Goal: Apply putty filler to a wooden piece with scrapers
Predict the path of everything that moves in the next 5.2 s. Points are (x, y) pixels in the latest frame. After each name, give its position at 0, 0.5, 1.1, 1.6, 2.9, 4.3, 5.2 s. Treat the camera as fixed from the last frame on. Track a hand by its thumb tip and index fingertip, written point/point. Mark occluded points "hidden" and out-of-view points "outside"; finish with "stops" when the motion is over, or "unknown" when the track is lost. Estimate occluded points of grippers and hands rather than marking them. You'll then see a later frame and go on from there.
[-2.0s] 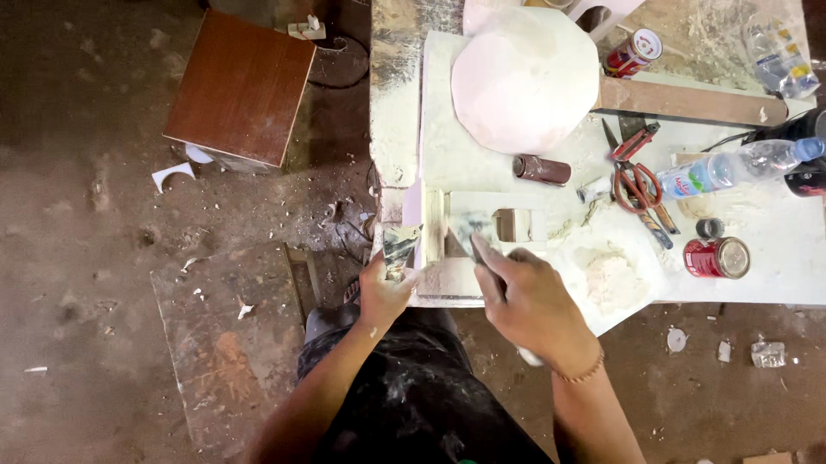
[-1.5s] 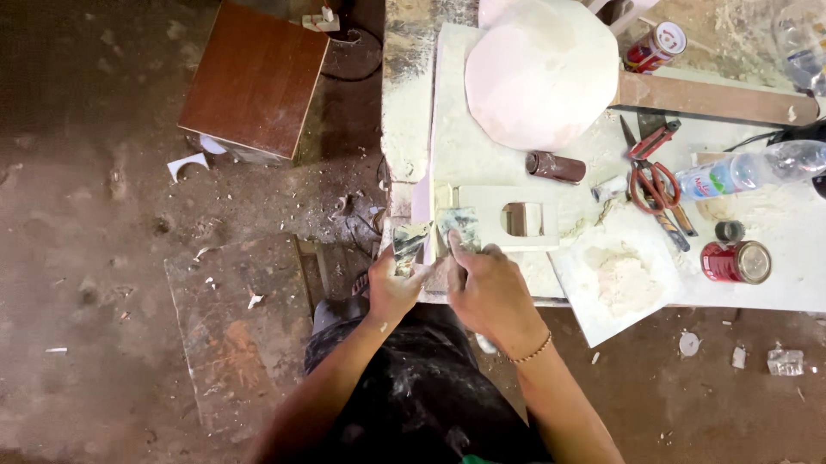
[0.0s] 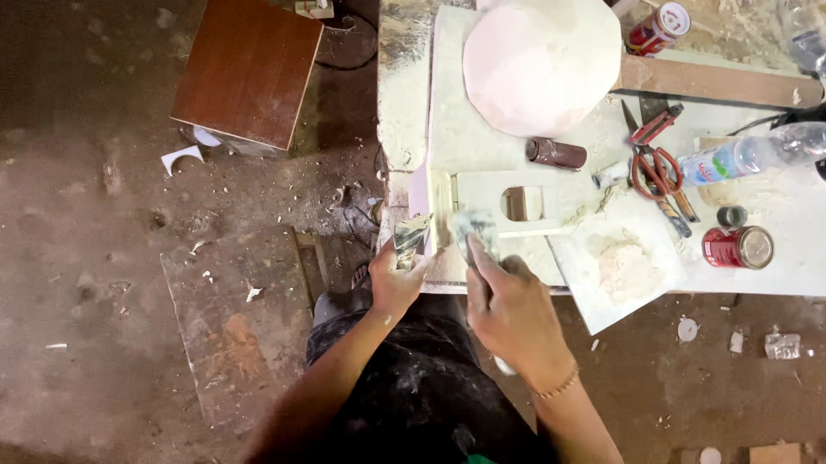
wide putty scraper with green handle: (478, 253) (474, 232) (460, 280) (472, 275) (503, 234) (480, 207) (515, 172)
left hand: (435, 255)/(415, 235) (424, 252)/(417, 237) (416, 250)/(413, 238) (425, 252)/(411, 229) (439, 246)/(420, 225) (440, 246)/(417, 223) (432, 239)/(422, 226)
right hand: (467, 283)/(461, 251) (464, 257)/(462, 220) (448, 309)/(453, 266) (460, 300)/(455, 265) (506, 265)/(485, 240) (466, 235)/(459, 209) (547, 190)/(521, 171)

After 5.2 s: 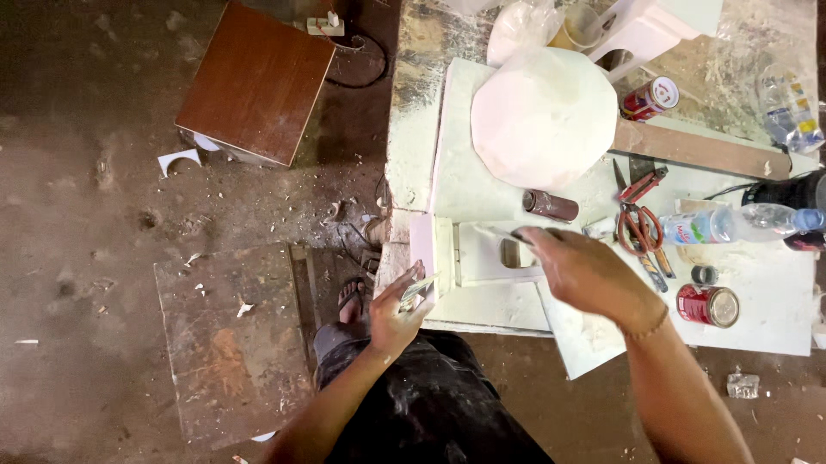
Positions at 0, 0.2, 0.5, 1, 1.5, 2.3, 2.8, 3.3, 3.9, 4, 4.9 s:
wide putty scraper with green handle: (514, 236) (502, 196) (471, 202) (468, 210) (496, 185) (488, 324) (492, 194) (480, 215) (483, 345) (493, 355) (476, 262)
narrow metal putty scraper: (416, 295) (417, 295) (414, 301) (414, 305) (413, 302) (417, 342) (369, 266) (356, 260) (413, 315) (407, 313) (399, 271)
left hand: (430, 287)/(422, 274) (432, 289)/(421, 273) (433, 294)/(421, 271) (431, 299)/(427, 277) (428, 296)/(426, 277) (406, 348)/(403, 326) (362, 287)/(364, 316) (354, 283)/(365, 314) (372, 336)/(396, 305) (369, 339)/(391, 311) (433, 307)/(422, 286)
right hand: (541, 257)/(518, 235) (528, 207)/(501, 195) (495, 203)/(466, 198) (500, 216)/(468, 202) (521, 196)/(506, 194) (521, 322)/(489, 322) (516, 206)/(509, 208) (505, 228)/(508, 247) (501, 344)/(471, 327) (518, 359)/(482, 354) (495, 282)/(483, 261)

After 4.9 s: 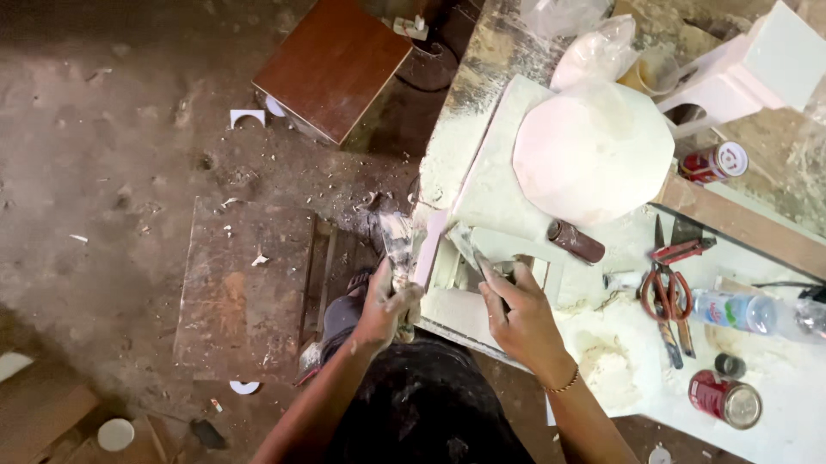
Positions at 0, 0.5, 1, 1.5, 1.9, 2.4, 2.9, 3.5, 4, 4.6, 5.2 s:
wide putty scraper with green handle: (474, 258) (452, 292) (449, 272) (449, 276) (445, 285) (441, 326) (463, 244) (444, 251) (442, 249) (433, 261) (449, 245)
narrow metal putty scraper: (399, 247) (406, 208) (398, 220) (406, 219) (407, 224) (404, 234) (397, 218) stops
left hand: (420, 290)/(417, 270) (369, 239)/(423, 257) (424, 259)/(385, 222) (424, 266)/(410, 237) (421, 275)/(410, 242) (408, 277)/(400, 245) (417, 263)/(417, 234) (424, 258)/(417, 226) (424, 267)/(415, 236) (423, 258)/(422, 222) (432, 261)/(428, 214)
right hand: (486, 283)/(480, 259) (473, 320)/(457, 289) (447, 312)/(451, 276) (454, 316)/(447, 283) (443, 326)/(444, 297) (446, 354)/(437, 325) (455, 267)/(454, 270) (453, 280)/(447, 271) (443, 284)/(440, 250) (433, 294)/(441, 254) (449, 282)/(456, 246)

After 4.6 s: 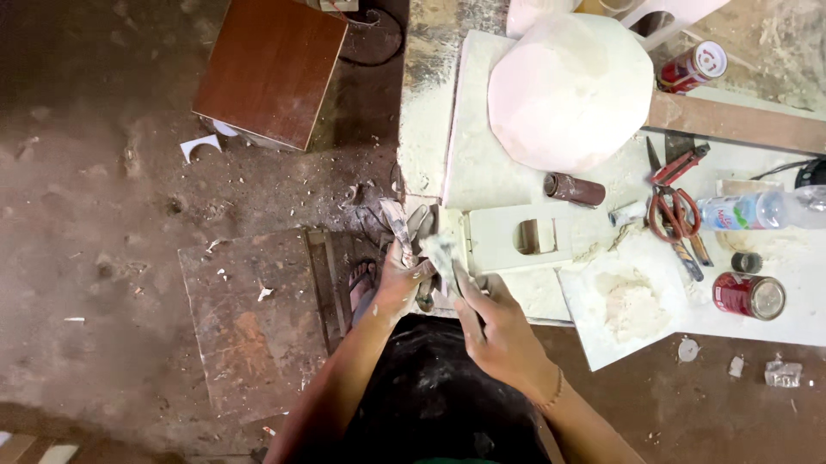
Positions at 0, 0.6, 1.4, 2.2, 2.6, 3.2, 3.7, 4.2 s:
wide putty scraper with green handle: (449, 267) (461, 246) (468, 279) (458, 318) (465, 242) (492, 231) (484, 276) (495, 225)
narrow metal putty scraper: (399, 229) (400, 230) (401, 235) (406, 230) (405, 234) (407, 241) (411, 235) (415, 240)
left hand: (435, 262)/(421, 221) (445, 263)/(427, 214) (441, 266)/(420, 225) (454, 265)/(434, 235) (448, 277)/(430, 249) (440, 269)/(418, 260) (434, 264)/(414, 256) (438, 263)/(416, 249)
right hand: (459, 300)/(454, 257) (472, 285)/(467, 245) (477, 324)/(472, 280) (476, 347)/(463, 307) (481, 285)/(466, 248) (509, 249)/(500, 246) (514, 291)/(496, 289) (510, 240)/(506, 253)

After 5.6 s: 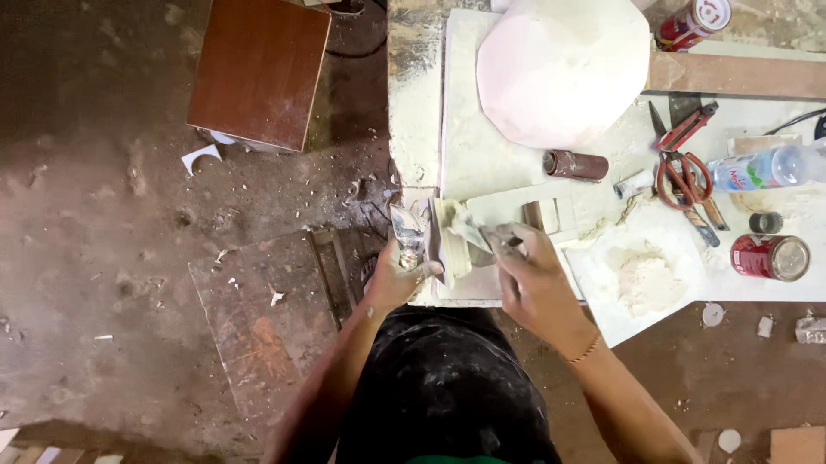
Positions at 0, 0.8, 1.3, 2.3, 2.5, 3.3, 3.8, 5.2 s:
wide putty scraper with green handle: (474, 236) (472, 306) (475, 319) (478, 307) (466, 326) (461, 318) (487, 279) (464, 241)
left hand: (441, 257)/(420, 244) (437, 263)/(398, 240) (438, 272)/(399, 245) (443, 281)/(418, 241) (441, 283)/(417, 238) (443, 285)/(417, 243) (443, 286)/(417, 249) (443, 270)/(425, 269)
right hand: (500, 262)/(485, 258) (500, 330)/(469, 298) (497, 336)/(470, 314) (476, 333)/(473, 315) (471, 347)/(463, 322) (460, 346)/(458, 323) (491, 312)/(479, 284) (495, 290)/(470, 259)

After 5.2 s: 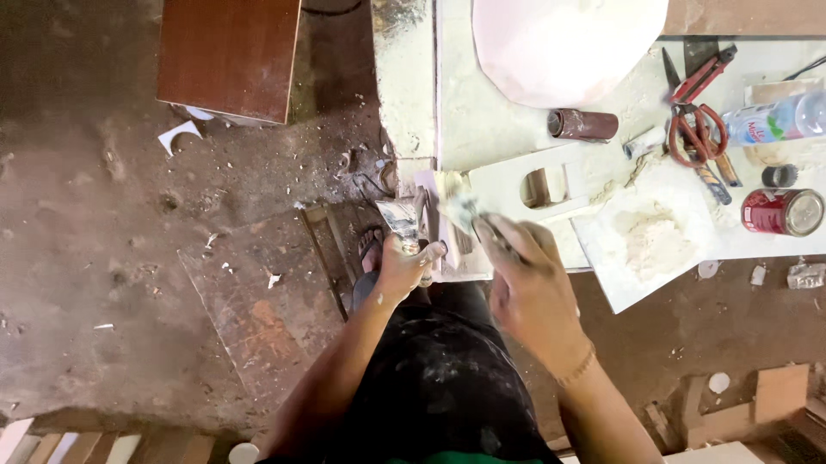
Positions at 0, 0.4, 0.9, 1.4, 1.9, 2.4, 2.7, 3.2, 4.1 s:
wide putty scraper with green handle: (469, 217) (491, 300) (525, 209) (485, 174) (477, 173) (509, 171) (491, 188) (474, 145) (493, 263)
narrow metal putty scraper: (403, 222) (404, 222) (414, 221) (418, 211) (418, 208) (417, 216) (417, 216) (420, 232) (445, 253)
white wooden piece with arched opening: (503, 195) (501, 196) (502, 199) (503, 208) (492, 211) (494, 214) (493, 211) (480, 210) (487, 201)
left hand: (445, 245)/(426, 245) (445, 247)/(432, 248) (442, 243)/(435, 240) (445, 227)/(443, 224) (444, 223)/(438, 221) (447, 226)/(441, 219) (449, 232)/(443, 224) (454, 288)/(422, 188) (428, 271)/(424, 258)
right hand: (504, 267)/(476, 236) (518, 322)/(489, 292) (531, 233)/(518, 205) (509, 202)/(490, 189) (491, 201)/(483, 190) (523, 196)/(526, 183) (504, 204)/(491, 182) (498, 128)/(481, 142) (538, 281)/(505, 249)

